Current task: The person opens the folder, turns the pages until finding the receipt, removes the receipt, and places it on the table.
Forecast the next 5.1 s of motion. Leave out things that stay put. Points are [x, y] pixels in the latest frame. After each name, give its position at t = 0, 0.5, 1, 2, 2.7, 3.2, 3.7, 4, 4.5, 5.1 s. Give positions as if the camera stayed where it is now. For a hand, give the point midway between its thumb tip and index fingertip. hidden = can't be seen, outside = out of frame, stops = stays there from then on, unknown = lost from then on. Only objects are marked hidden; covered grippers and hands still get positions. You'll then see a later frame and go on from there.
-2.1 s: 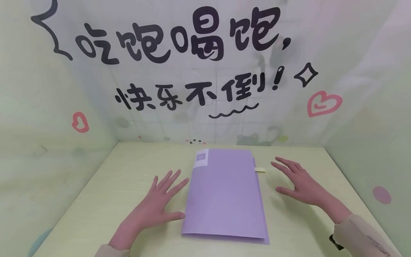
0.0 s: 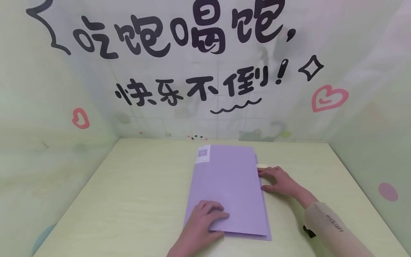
purple folder: [228, 189] [227, 187] [225, 184] [214, 183] [201, 184] [194, 184] [192, 185] [190, 186] stops
left hand: [220, 223] [220, 224] [213, 220] [185, 212] [165, 210] [148, 209] [139, 210] [131, 209] [120, 206] [121, 205]

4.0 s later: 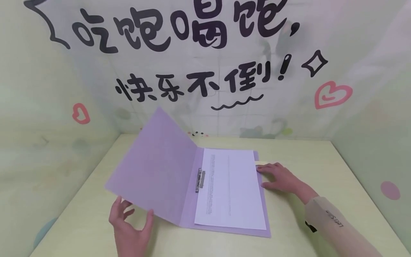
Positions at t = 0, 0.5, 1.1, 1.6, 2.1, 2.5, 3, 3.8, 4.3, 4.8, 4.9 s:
left hand: [130, 205] [119, 202] [121, 201] [120, 210] stops

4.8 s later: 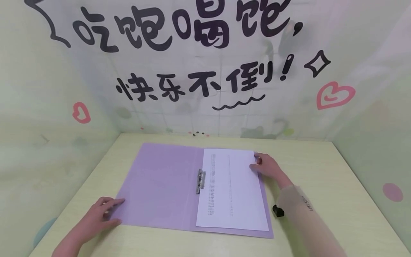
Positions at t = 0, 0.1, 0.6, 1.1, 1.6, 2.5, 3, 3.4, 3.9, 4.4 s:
white printed sheet: [231, 187] [231, 187] [232, 187] [232, 187] [232, 188] [232, 186] [231, 186] [228, 184] [213, 181] [197, 179]
right hand: [247, 161] [247, 162] [247, 162] [246, 161] [247, 158] [246, 158] [244, 153] [235, 146] [215, 133] [194, 129]

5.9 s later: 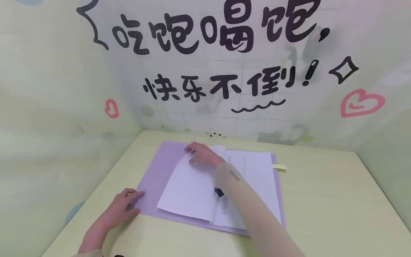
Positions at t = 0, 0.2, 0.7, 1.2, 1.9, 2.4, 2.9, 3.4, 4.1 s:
left hand: [137, 202] [140, 198] [164, 192] [164, 198] stops
right hand: [182, 155] [180, 158] [180, 161] [181, 162] [181, 164] [179, 161] [191, 141] [241, 135] [265, 149]

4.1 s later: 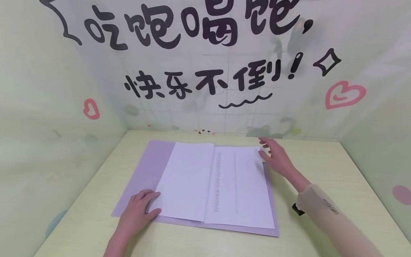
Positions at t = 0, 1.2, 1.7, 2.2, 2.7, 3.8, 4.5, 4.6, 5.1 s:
white printed sheet: [239, 186] [239, 186] [240, 186] [240, 185] [240, 186] [239, 186] [237, 185] [236, 184] [223, 184]
right hand: [253, 145] [254, 165] [254, 165] [255, 164] [253, 163] [253, 160] [247, 152] [245, 150] [229, 140]

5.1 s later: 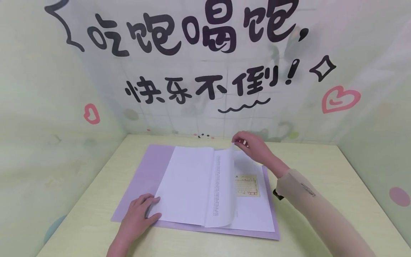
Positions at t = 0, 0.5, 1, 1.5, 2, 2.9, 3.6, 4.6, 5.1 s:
white printed sheet: [225, 186] [209, 180] [197, 181] [185, 183] [182, 185] [183, 187] stops
right hand: [228, 143] [209, 133] [190, 134] [175, 145] [169, 156] [169, 166] [169, 172] [169, 171] [170, 168]

